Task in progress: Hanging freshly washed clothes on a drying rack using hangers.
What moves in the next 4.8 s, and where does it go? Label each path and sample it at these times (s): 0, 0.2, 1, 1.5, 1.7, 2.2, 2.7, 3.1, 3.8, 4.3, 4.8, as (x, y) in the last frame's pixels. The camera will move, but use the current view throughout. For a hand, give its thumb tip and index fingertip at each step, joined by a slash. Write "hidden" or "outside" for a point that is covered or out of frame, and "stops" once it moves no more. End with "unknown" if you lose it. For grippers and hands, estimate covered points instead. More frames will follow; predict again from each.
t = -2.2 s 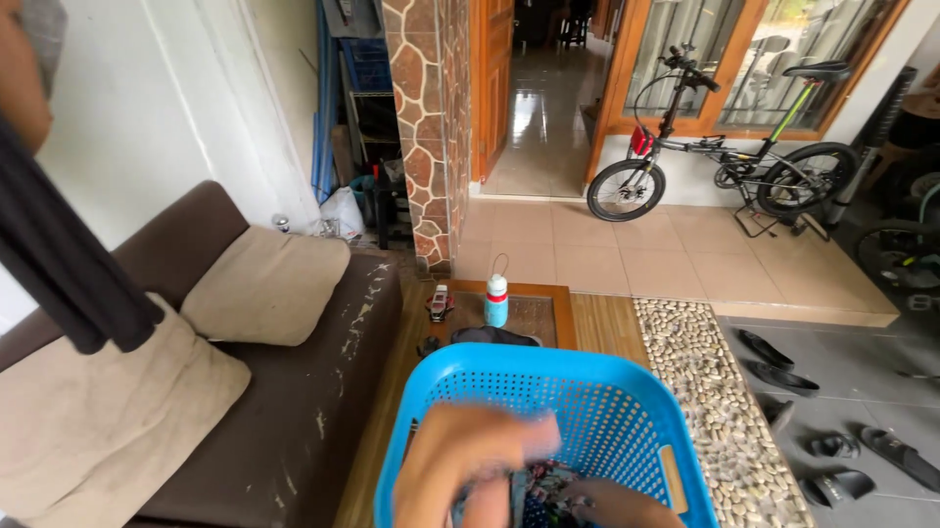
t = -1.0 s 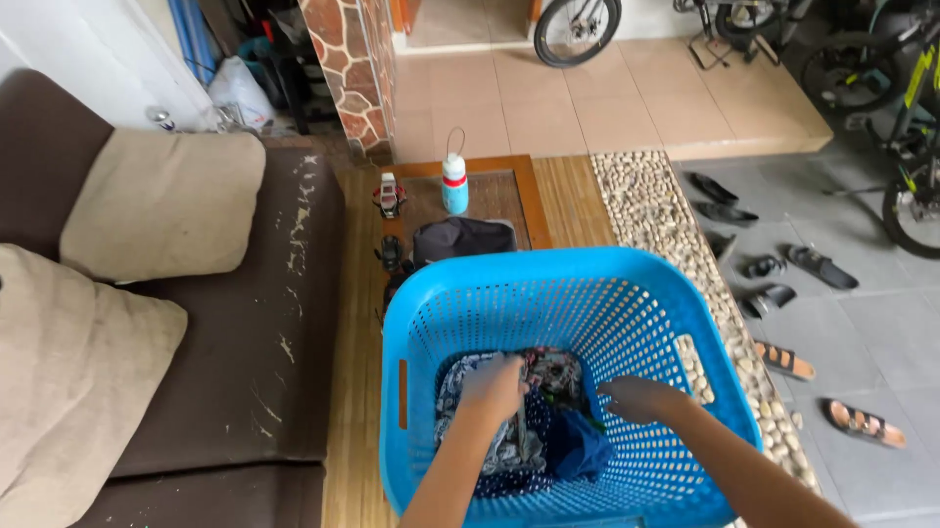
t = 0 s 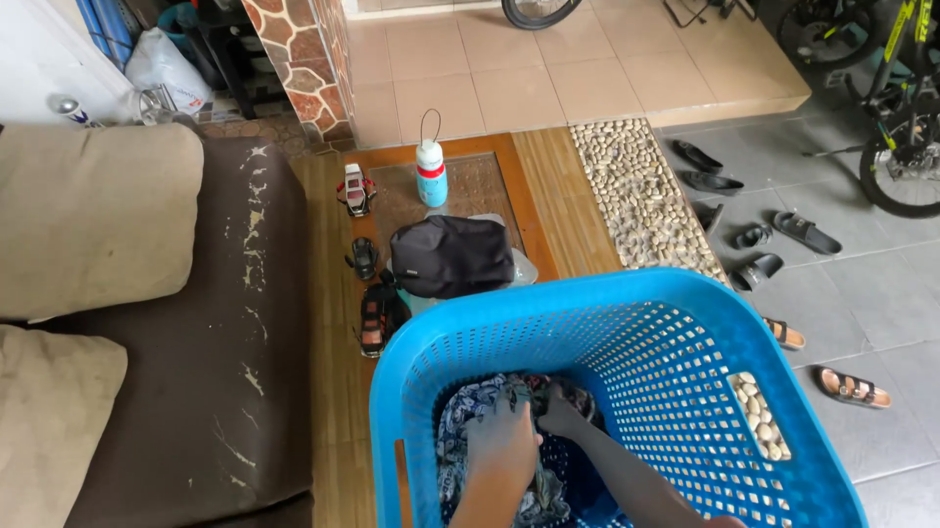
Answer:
floral shorts: (558, 399) (558, 405) (618, 456) (622, 450) (601, 449) (558, 472) (591, 514) (697, 493) (578, 458) (614, 480) outside
blue-gray patterned garment: (485, 440) (479, 443) (520, 509) stops
left hand: (537, 444)/(519, 402) (539, 439)/(521, 401) (563, 471)/(567, 416) (511, 377)/(519, 380) (494, 398)/(496, 405) (474, 397)/(501, 395) (403, 457)/(461, 472) (513, 438)/(525, 432) (456, 496)/(472, 446) (508, 475)/(513, 464) (568, 456)/(540, 410)
right hand: (527, 420)/(546, 382) (526, 442)/(526, 424) (668, 474)/(631, 451) (776, 455)/(749, 392) (775, 411)/(762, 378) (691, 402)/(665, 380) (650, 462)/(607, 423) (716, 436)/(672, 400) (681, 431)/(655, 391) (686, 391)/(666, 363) (631, 479)/(596, 454)

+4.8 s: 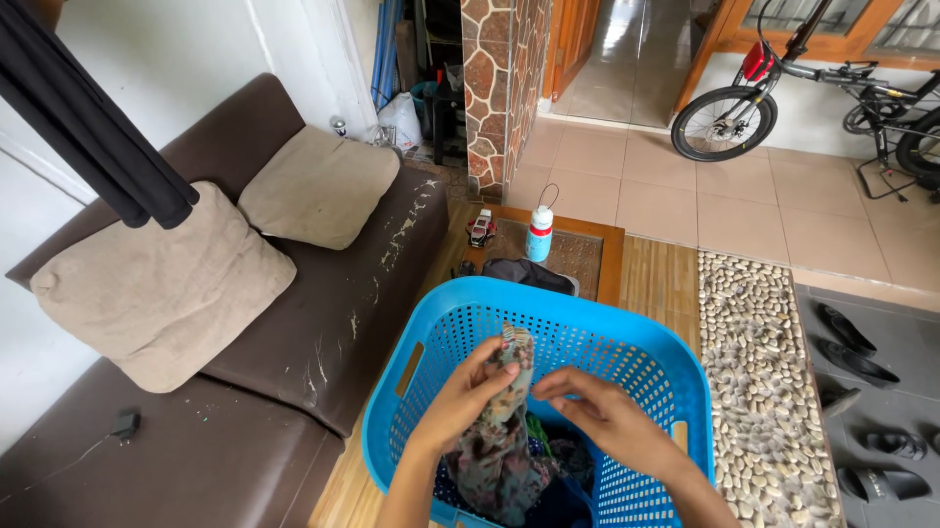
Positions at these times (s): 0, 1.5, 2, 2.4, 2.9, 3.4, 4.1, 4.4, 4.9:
floral shorts: (499, 433) (506, 388) (555, 361) (583, 377) (580, 375) (477, 428) outside outside outside
left hand: (515, 367)/(515, 349) (428, 310)/(441, 324) (446, 310)/(465, 314) (527, 395)/(539, 382) (394, 375)/(422, 360) (149, 516)/(248, 423) outside outside outside
right hand: (552, 411)/(538, 394) (590, 383)/(567, 362) (648, 347)/(625, 332) (538, 443)/(534, 365) (752, 371)/(733, 349) (730, 348)/(707, 343) outside outside outside

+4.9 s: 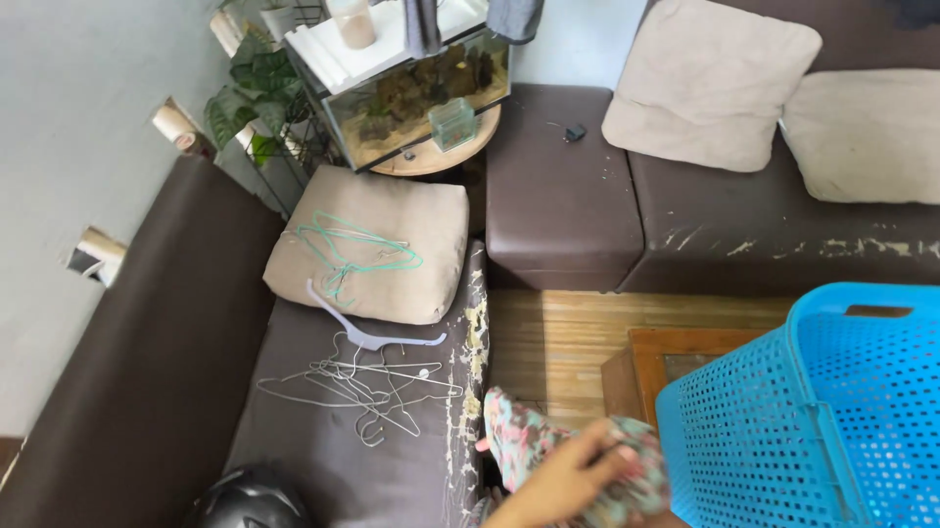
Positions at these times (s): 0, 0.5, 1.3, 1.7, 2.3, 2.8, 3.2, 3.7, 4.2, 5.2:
floral shorts: (566, 458) (540, 415) (394, 433) (410, 419) (433, 384) (417, 412) (411, 416) (396, 408) (398, 396) (396, 403)
left hand: (627, 457)/(630, 446) (447, 414)/(457, 412) (430, 392)/(420, 365) (333, 395)/(302, 367) (367, 366)/(393, 346) (335, 372)/(359, 352) (312, 391)/(328, 374) (339, 438)/(336, 414) (371, 411)/(358, 395) (385, 417)/(377, 417)
right hand: (512, 496)/(497, 477) (592, 375)/(579, 380) (446, 428)/(433, 380) (445, 394)/(426, 368) (497, 356)/(457, 333) (502, 357)/(490, 378) (485, 389)/(478, 382) (471, 435)/(444, 430) (453, 352)/(448, 352) (429, 354)/(421, 349)

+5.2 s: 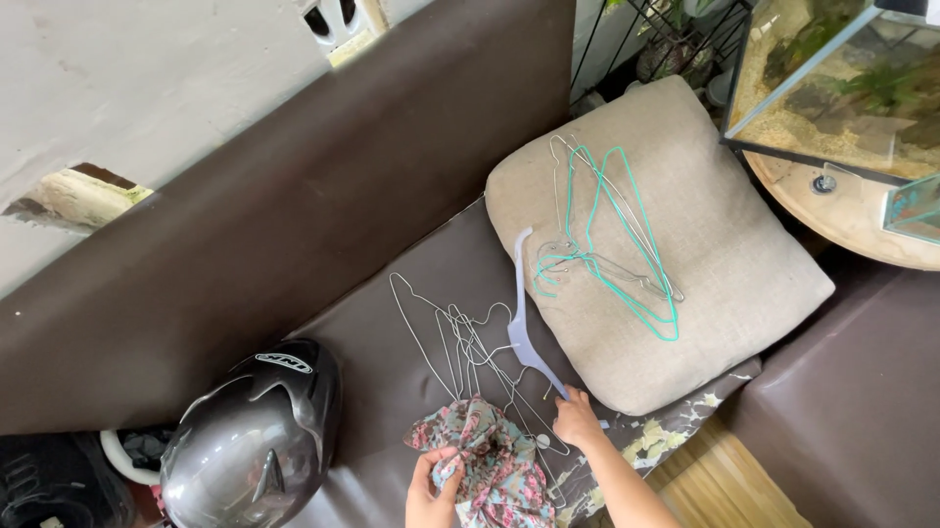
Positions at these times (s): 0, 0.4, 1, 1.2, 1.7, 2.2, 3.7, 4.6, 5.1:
floral shorts: (485, 462) (501, 470) outside outside outside outside outside hidden hidden
lavender plastic hanger: (524, 340) (518, 335) (529, 389) (552, 400) (538, 341) (541, 403) outside hidden hidden
tangled silver wire hangers: (463, 352) (463, 352) (503, 407) (492, 404) (504, 418) (504, 418) hidden hidden hidden
left hand: (462, 466)/(453, 452) (465, 492)/(453, 481) outside outside outside outside outside unknown
right hand: (561, 420)/(557, 400) (577, 427)/(555, 403) (610, 489)/(587, 468) (617, 491)/(601, 480) (598, 412)/(588, 398) (604, 462)/(624, 429) outside unknown

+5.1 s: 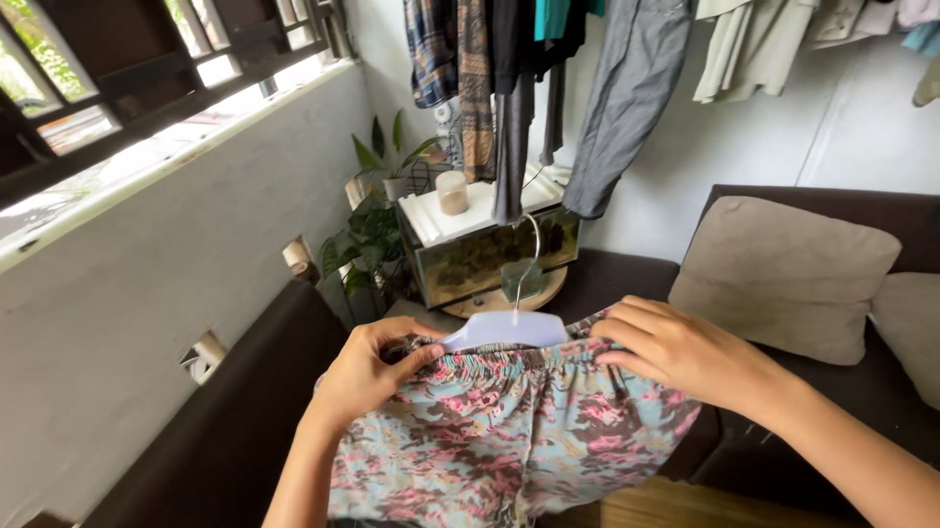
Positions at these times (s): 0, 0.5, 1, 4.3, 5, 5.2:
floral shorts: (507, 433) (624, 335) (745, 291) outside outside outside
lavender plastic hanger: (511, 329) (597, 244) (682, 202) hidden outside outside
teal shirt: (555, 18) (555, 18) (555, 18) outside outside outside
left hand: (441, 356)/(445, 340) (490, 237)/(503, 237) (641, 96)/(643, 36) outside outside outside
right hand: (605, 369)/(600, 334) (759, 285)/(740, 250) (873, 249)/(866, 236) outside outside outside

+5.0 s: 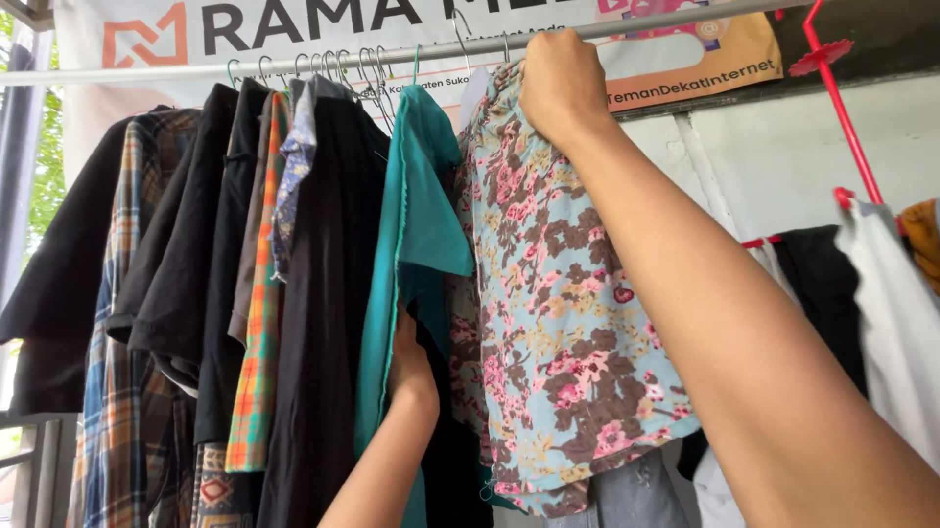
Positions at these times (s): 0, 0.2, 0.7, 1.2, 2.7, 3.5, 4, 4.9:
floral shorts: (566, 293) (566, 299) (559, 307) (540, 276) (469, 273) (469, 273) hidden hidden
lavender plastic hanger: (507, 62) (511, 51) (487, 50) (465, 49) hidden hidden hidden hidden
teal shirt: (416, 249) (419, 256) (420, 250) (423, 241) (406, 330) (419, 471) hidden hidden
left hand: (397, 384)/(397, 337) (395, 385)/(394, 340) (402, 377)/(397, 343) (470, 363)/(464, 323) (458, 399)/(470, 411) outside outside unknown
right hand: (538, 75)/(533, 75) (541, 73)/(538, 63) (528, 91)/(525, 71) (504, 40)/(500, 25) (528, 333)/(514, 302) outside unknown

